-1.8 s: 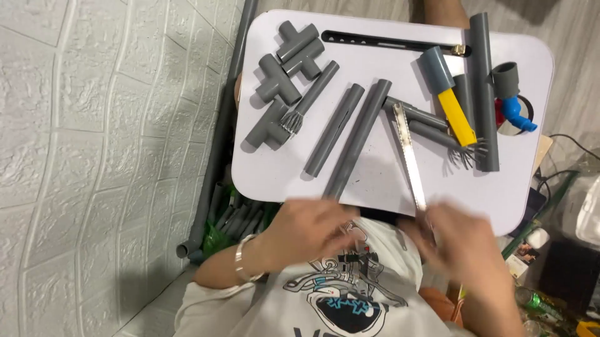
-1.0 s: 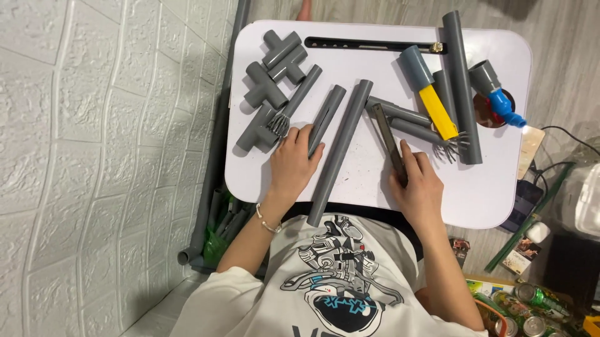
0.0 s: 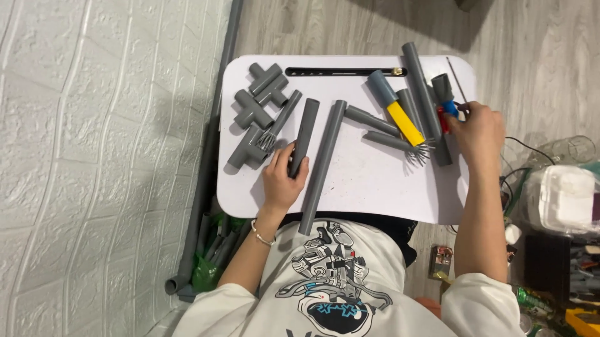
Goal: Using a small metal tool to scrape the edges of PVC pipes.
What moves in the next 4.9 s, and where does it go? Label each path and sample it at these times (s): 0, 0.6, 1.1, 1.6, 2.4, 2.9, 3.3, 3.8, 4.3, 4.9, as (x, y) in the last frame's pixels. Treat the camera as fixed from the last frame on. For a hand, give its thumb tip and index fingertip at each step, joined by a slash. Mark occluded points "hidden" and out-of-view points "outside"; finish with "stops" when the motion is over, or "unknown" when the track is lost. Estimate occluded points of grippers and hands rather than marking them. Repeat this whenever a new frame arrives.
flat metal scraper blade: (459, 91) (465, 88) (436, 101) (484, 79) (352, 65) (405, 157) (450, 153) (482, 156) (449, 164) (412, 156)
grey PVC pipe with slit: (304, 138) (287, 138) (295, 140) (295, 141) (285, 143) (374, 174) (415, 189) (435, 173) (409, 172) (363, 159)
blue tap with red handle and grey socket: (449, 106) (454, 108) (452, 103) (470, 88) (332, 85) stops
long narrow grey PVC pipe: (322, 167) (322, 167) (322, 167) (322, 167) (322, 167) (322, 167) (322, 167) (322, 167) (322, 168) (305, 155)
left hand: (306, 159)/(296, 146) (295, 159)/(290, 146) (299, 155)/(293, 144) (298, 157)/(293, 145) (284, 157)/(285, 137) (366, 201)/(363, 169) (380, 301)/(374, 287) (393, 304)/(394, 302) (330, 188)/(320, 171) (358, 186)/(360, 157)
right hand: (447, 116)/(458, 114) (465, 120)/(472, 118) (435, 122)/(446, 120) (475, 101)/(483, 114) (351, 75)/(353, 69) (374, 167)/(373, 161) (409, 175)/(407, 173) (438, 165)/(435, 165) (418, 170)/(415, 167) (375, 168)/(375, 157)

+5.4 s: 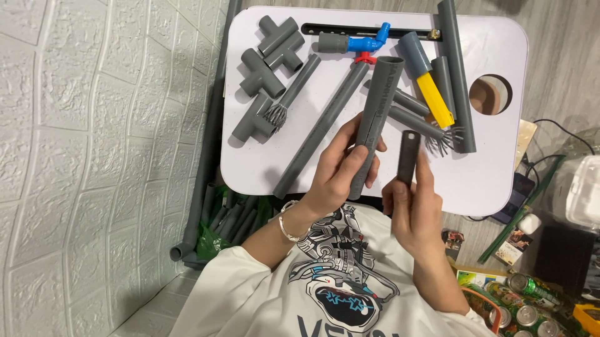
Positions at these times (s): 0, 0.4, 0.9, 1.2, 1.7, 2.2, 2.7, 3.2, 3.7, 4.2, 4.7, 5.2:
flat metal scraper blade: (404, 180) (387, 184) (389, 183) (384, 176) (385, 174) (382, 176) (387, 172) (376, 182) (382, 171) (378, 179) (414, 180) (394, 179)
grey PVC pipe with slit: (373, 129) (380, 119) (384, 115) (374, 111) (372, 110) (371, 108) (373, 114) (362, 108) (368, 110) (372, 117) (383, 123) (375, 122)
left hand: (363, 147)/(374, 113) (366, 142)/(376, 101) (385, 149)/(371, 87) (386, 150)/(369, 90) (380, 145)/(359, 87) (375, 144)/(355, 88) (377, 147)/(360, 94) (367, 141)/(347, 90) (371, 145)/(352, 94) (374, 151)/(360, 99) (375, 143)/(390, 126) (379, 148)/(382, 105)
right hand: (405, 184)/(413, 152) (388, 188)/(411, 152) (387, 184)/(409, 150) (382, 180)/(403, 151) (388, 182)/(399, 144) (386, 181)/(400, 145) (387, 179)/(401, 142) (380, 182)/(390, 147) (383, 179)/(394, 142) (385, 186)/(393, 150) (414, 186)/(439, 150) (398, 188)/(411, 156)

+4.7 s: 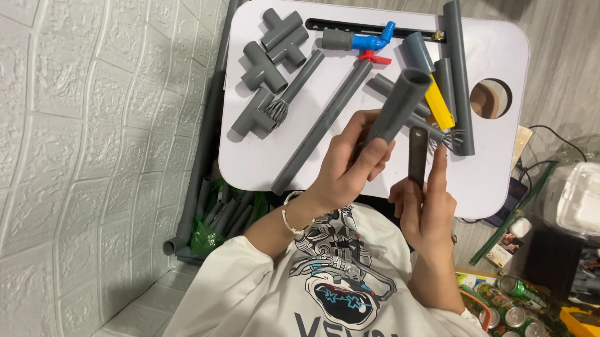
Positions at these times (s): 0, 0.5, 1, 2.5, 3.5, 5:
flat metal scraper blade: (415, 180) (395, 178) (392, 183) (385, 168) stops
grey PVC pipe with slit: (389, 122) (380, 120) (380, 115) (377, 116) stops
left hand: (380, 142)/(396, 125) (383, 146)/(388, 103) (385, 144)/(375, 90) (385, 145)/(374, 95) (383, 141)/(372, 91) (379, 143)/(379, 105)
right hand: (414, 185)/(442, 150) (398, 188)/(414, 155) (398, 190)/(413, 159) (391, 183)/(402, 149) (394, 178)/(402, 145) (389, 180)/(398, 148)

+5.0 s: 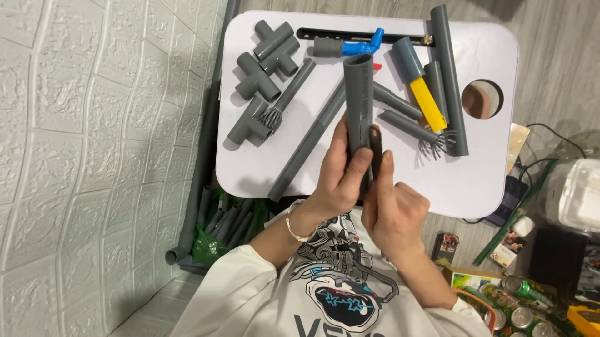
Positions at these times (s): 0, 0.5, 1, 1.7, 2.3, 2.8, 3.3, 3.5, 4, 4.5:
left hand: (365, 148)/(363, 111) (365, 145)/(360, 102) (366, 138)/(361, 96) stops

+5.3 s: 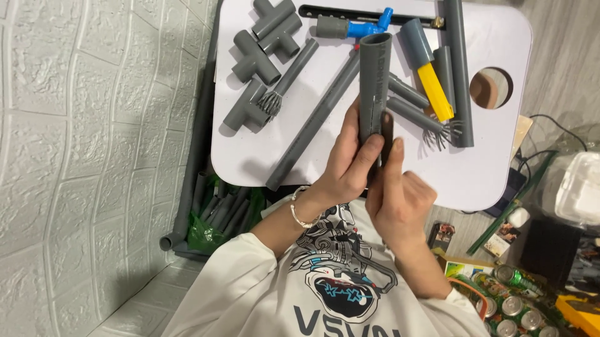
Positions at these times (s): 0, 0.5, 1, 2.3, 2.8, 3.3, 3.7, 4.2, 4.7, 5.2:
flat metal scraper blade: (384, 161) (377, 162) (383, 158) (377, 160) (374, 165) (373, 158) (372, 159) (375, 156) (374, 157) (373, 161)
grey PVC pipe with slit: (372, 110) (361, 101) (369, 109) (363, 104) (360, 105) (359, 105) (358, 104) (364, 102) (361, 99) (357, 98)
left hand: (376, 134)/(373, 87) (371, 128)/(373, 86) (375, 131)/(374, 90) (370, 129)/(374, 92) (348, 133)/(375, 97) (352, 137)/(373, 97) (349, 132)/(371, 92) (357, 127)/(374, 89) (354, 125)/(374, 88) (350, 123)/(368, 80)
right hand: (387, 172)/(396, 137) (381, 172)/(387, 140) (384, 169)/(393, 135) (383, 172)/(388, 140) (383, 178)/(385, 147) (383, 173)/(386, 142) (379, 174)/(382, 142) (382, 168)/(388, 136) (381, 170)/(385, 138) (378, 174)/(382, 144)

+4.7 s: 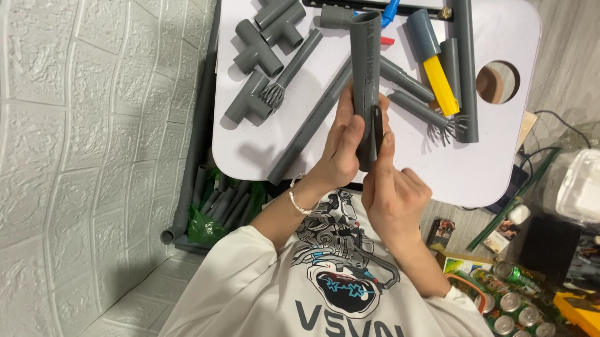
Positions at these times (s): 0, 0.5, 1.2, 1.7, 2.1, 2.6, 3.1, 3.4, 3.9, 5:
flat metal scraper blade: (378, 153) (377, 157) (377, 161) (381, 140) (394, 174) (400, 181) (397, 173) (389, 178) (386, 179) (371, 179)
grey PVC pipe with slit: (367, 94) (363, 92) (364, 99) (367, 104) (357, 95) (357, 102) (361, 110) (362, 106) (370, 113) (357, 124)
left hand: (359, 120)/(379, 82) (354, 118)/(374, 74) (377, 136)/(371, 80) (387, 149)/(372, 91) (368, 127)/(366, 74) (315, 108)/(382, 99) (336, 106)/(382, 124) (344, 103)/(382, 115) (355, 120)/(387, 104) (336, 127)/(382, 126)
right hand: (385, 166)/(390, 134) (382, 170)/(387, 139) (383, 175)/(388, 146) (385, 170)/(392, 140) (394, 183)/(410, 150) (401, 181)/(418, 143) (402, 181)/(387, 148) (382, 180)/(381, 155) (387, 173)/(395, 139) (376, 190)/(382, 160)

